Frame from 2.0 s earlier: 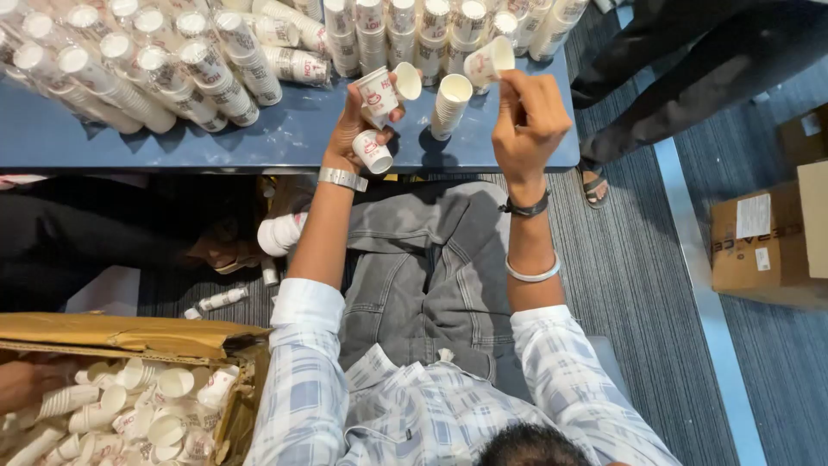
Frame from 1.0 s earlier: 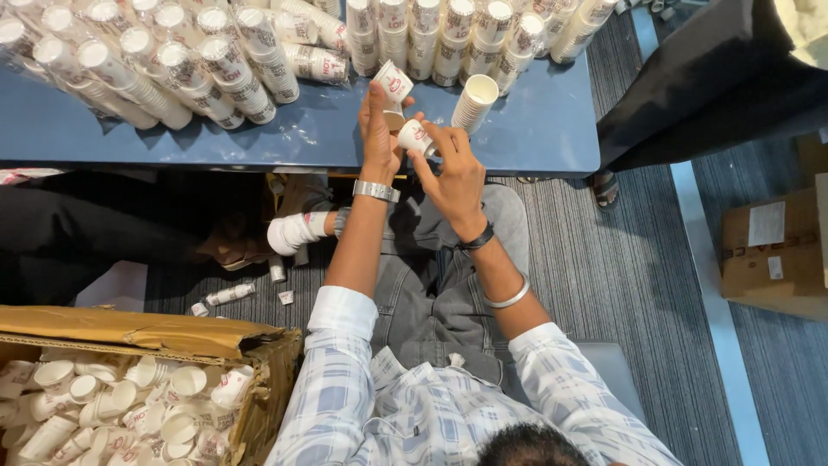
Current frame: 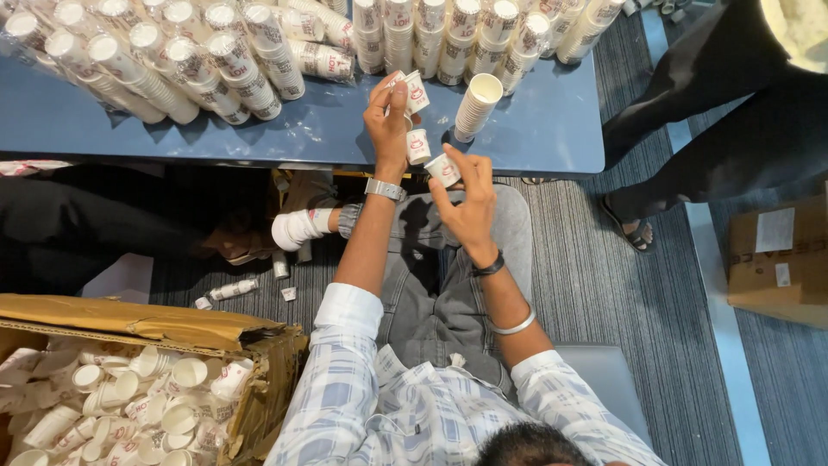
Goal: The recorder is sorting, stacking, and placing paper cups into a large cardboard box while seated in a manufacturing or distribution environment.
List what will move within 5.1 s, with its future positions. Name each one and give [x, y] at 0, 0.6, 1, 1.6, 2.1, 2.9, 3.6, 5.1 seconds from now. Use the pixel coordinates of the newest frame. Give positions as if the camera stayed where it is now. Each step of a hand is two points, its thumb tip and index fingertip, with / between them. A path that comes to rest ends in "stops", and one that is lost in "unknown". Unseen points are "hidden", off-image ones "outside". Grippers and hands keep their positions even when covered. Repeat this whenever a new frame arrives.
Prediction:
bunch of loose paper cups: [413, 114] [419, 123] [427, 142] [420, 146] [418, 131] [415, 139] [405, 130] [391, 115]
white paper cup with red print: [444, 170] [486, 92] hidden hidden hidden hidden hidden hidden
white paper cup with red print: hidden hidden [445, 117] [438, 108] [504, 68] hidden hidden hidden
white paper cup with red print: hidden hidden hidden hidden [422, 112] [456, 86] [485, 86] hidden
left hand: [399, 85]/[410, 89] [408, 94]/[429, 86] [430, 122]/[453, 107] [420, 124]/[446, 116] [408, 116]/[440, 93] [401, 114]/[437, 103] [380, 100]/[412, 107] [369, 87]/[395, 84]
right hand: [433, 180]/[447, 146] [475, 108]/[505, 59] [458, 124]/[458, 105] [456, 109]/[455, 106] [516, 72]/[516, 68] [463, 106]/[467, 98] [467, 112]/[485, 70] [421, 147]/[419, 143]

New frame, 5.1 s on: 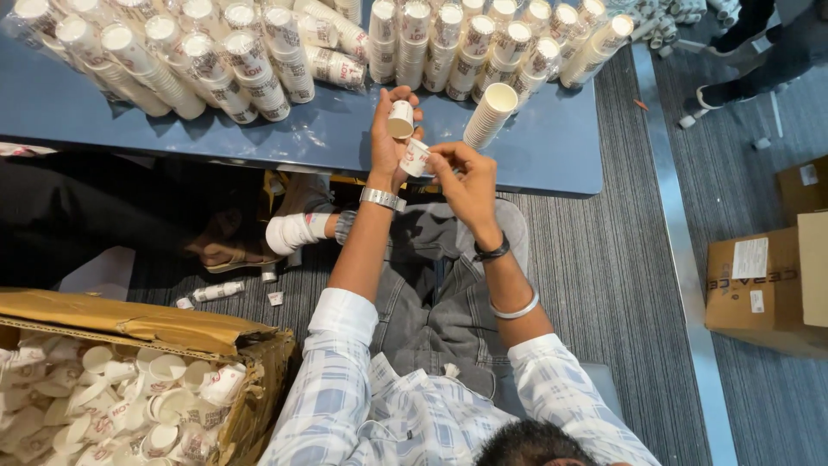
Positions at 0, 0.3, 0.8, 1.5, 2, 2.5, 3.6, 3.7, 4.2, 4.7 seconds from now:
tall stack of paper cups: [489, 116] [489, 116] [489, 116] [489, 116] [485, 105] [510, 131] [480, 168] [479, 170] [457, 181] [528, 170]
bunch of loose paper cups: [401, 120] [406, 119] [414, 115] [446, 92] hidden hidden hidden hidden hidden hidden
white paper cup with red print: [417, 158] [510, 81] hidden hidden hidden hidden hidden hidden hidden hidden
clear plastic sleeve: hidden hidden hidden hidden hidden hidden hidden hidden [98, 231] [456, 126]
left hand: [381, 92]/[407, 90] [380, 91]/[406, 85] [396, 96]/[413, 79] [388, 93]/[417, 76] [480, 150]/[471, 103] [484, 152]/[482, 99] [73, 439]/[28, 437] [76, 447]/[45, 444] [87, 259]/[74, 234] [424, 140]/[448, 120]
right hand: [431, 154]/[430, 150] [516, 89]/[520, 84] [449, 129]/[453, 106] [459, 118]/[455, 103] [507, 100]/[506, 93] [555, 150]/[535, 112] unknown

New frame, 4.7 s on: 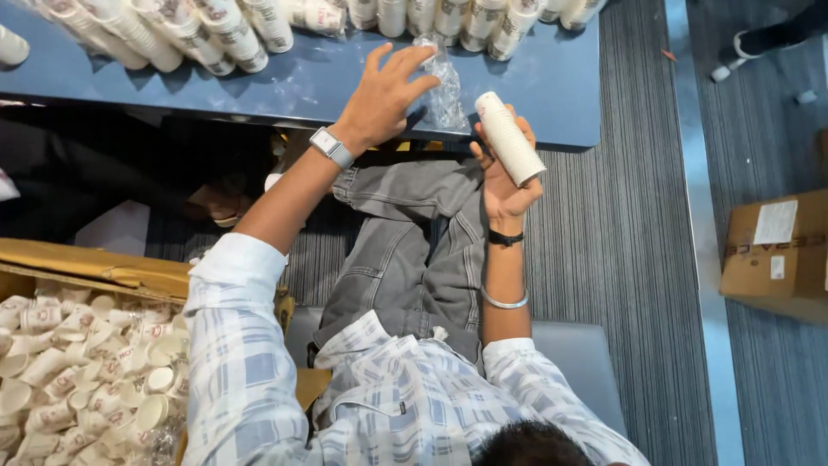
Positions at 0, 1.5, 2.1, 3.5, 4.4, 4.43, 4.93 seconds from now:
tall stack of paper cups: [508, 138] [476, 150] [449, 126] [454, 137] [453, 180] [453, 167] [573, 70]
clear plastic sleeve: [442, 88] [432, 87] [440, 112] [465, 129] [455, 188] [456, 173] [573, 70]
left hand: [408, 104]/[433, 81] [460, 155]/[456, 148] [477, 183]/[483, 168] [414, 144]/[419, 137] [451, 160]/[449, 146] [444, 147]/[450, 134] [490, 132]/[481, 122]
right hand: [530, 159]/[524, 117] [494, 174]/[488, 126] [471, 155]/[479, 142] [478, 160]/[514, 118] [465, 155]/[463, 138] [470, 156]/[470, 130] [541, 95]/[569, 87]

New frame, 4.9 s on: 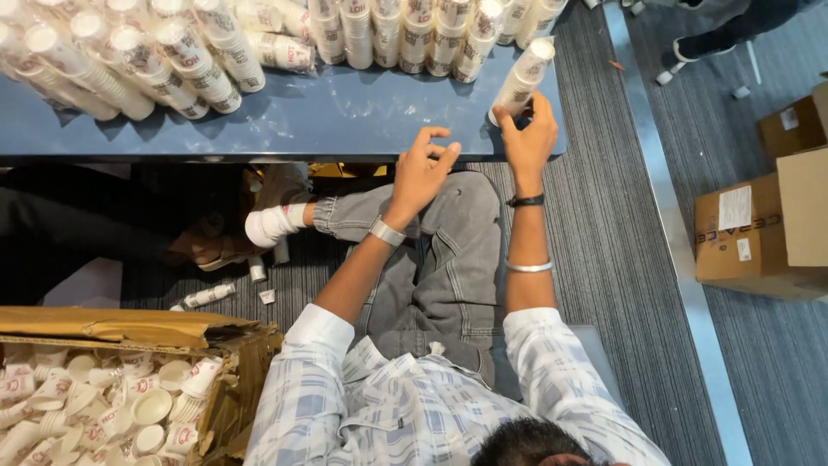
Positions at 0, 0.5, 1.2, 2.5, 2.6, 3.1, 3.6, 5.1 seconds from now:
tall stack of paper cups: [521, 82] [509, 51] hidden [497, 68] stops
clear plastic sleeve: [521, 82] [509, 51] hidden [497, 68] stops
bunch of nested paper cups: hidden hidden hidden hidden hidden [80, 444] outside [74, 201]
left hand: [455, 145]/[446, 136] [424, 124]/[422, 130] [3, 381]/outside [103, 440]/[31, 451] [116, 434]/[44, 426] [106, 445]/[65, 428] [68, 465]/[54, 464] [111, 175]/[104, 150]
right hand: [496, 106]/[520, 97] [480, 84]/[504, 68] [297, 219]/[307, 216] [510, 105]/[520, 87] [515, 104]/[527, 90] [505, 105]/[514, 97] [508, 104]/[515, 101] [372, 169]/[383, 132]

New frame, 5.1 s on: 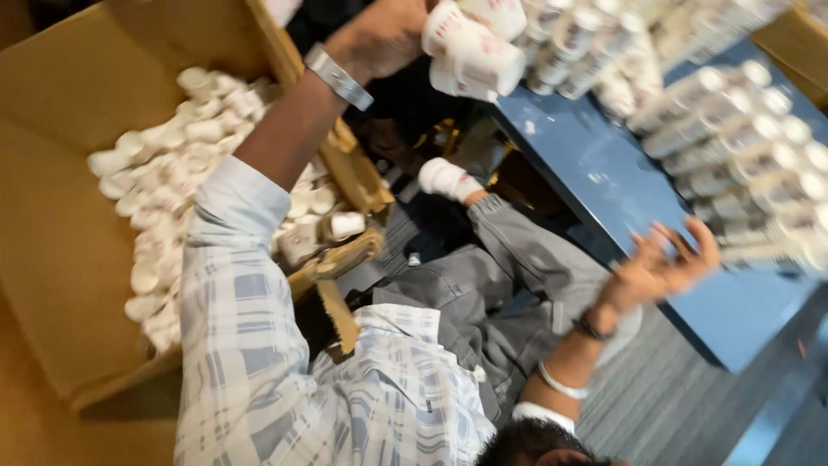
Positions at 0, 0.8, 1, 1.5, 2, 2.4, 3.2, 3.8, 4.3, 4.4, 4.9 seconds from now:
bunch of nested paper cups: [474, 49] [661, 182] [670, 182] [663, 197] [659, 190] [639, 197] [666, 189] [667, 189] [650, 185] [650, 186] [640, 192]
left hand: [515, 58]/[529, 39] [645, 183]/[659, 173] [655, 172]/[656, 166] [653, 207]/[659, 193] [660, 193]/[692, 159] [673, 168]/[690, 135] [669, 169]/[669, 157] [664, 177]/[675, 173] [668, 189]/[665, 188] [665, 193]/[663, 191] [662, 195]/[652, 199]
right hand: [640, 225]/[685, 212] [642, 194]/[676, 181] [674, 203]/[698, 193] [676, 198]/[695, 187] [690, 213]/[722, 202] [617, 203]/[652, 187] [653, 197]/[699, 189] [646, 185]/[705, 189] [665, 201]/[668, 195] [668, 205]/[671, 201] [685, 245]/[699, 236]

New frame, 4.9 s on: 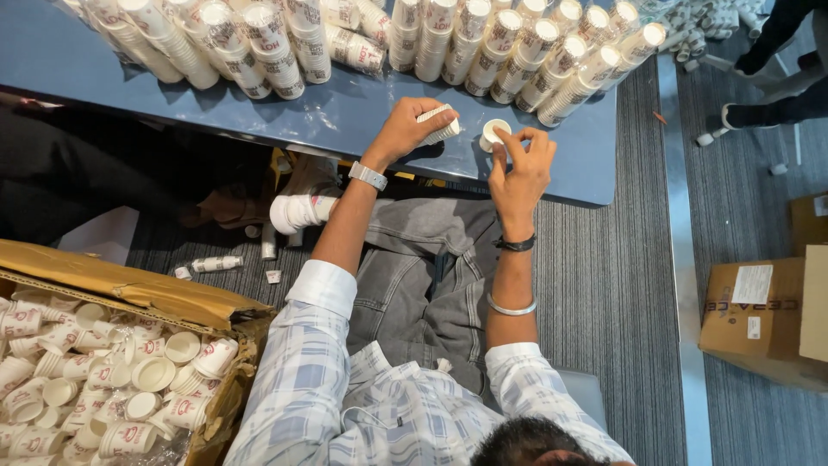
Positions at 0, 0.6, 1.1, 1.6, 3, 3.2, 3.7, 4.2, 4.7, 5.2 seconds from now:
white paper cup with red print: hidden [501, 107] [490, 129] hidden hidden hidden hidden hidden hidden hidden
white paper cup with red print: hidden hidden hidden hidden hidden hidden hidden [449, 123] [485, 123] hidden
left hand: [453, 116]/[453, 121] [447, 113]/[454, 120] [445, 109]/[451, 125] [444, 106]/[451, 126] [440, 100]/[448, 131] stops
right hand: [495, 145]/[497, 131] [499, 125]/[503, 119] [480, 143]/[478, 130] [508, 120]/[510, 115] [450, 144]/[451, 132] [451, 143]/[453, 134] [498, 142]/[493, 131] [467, 133]/[468, 126] [484, 135]/[482, 125] [467, 130]/[468, 123]

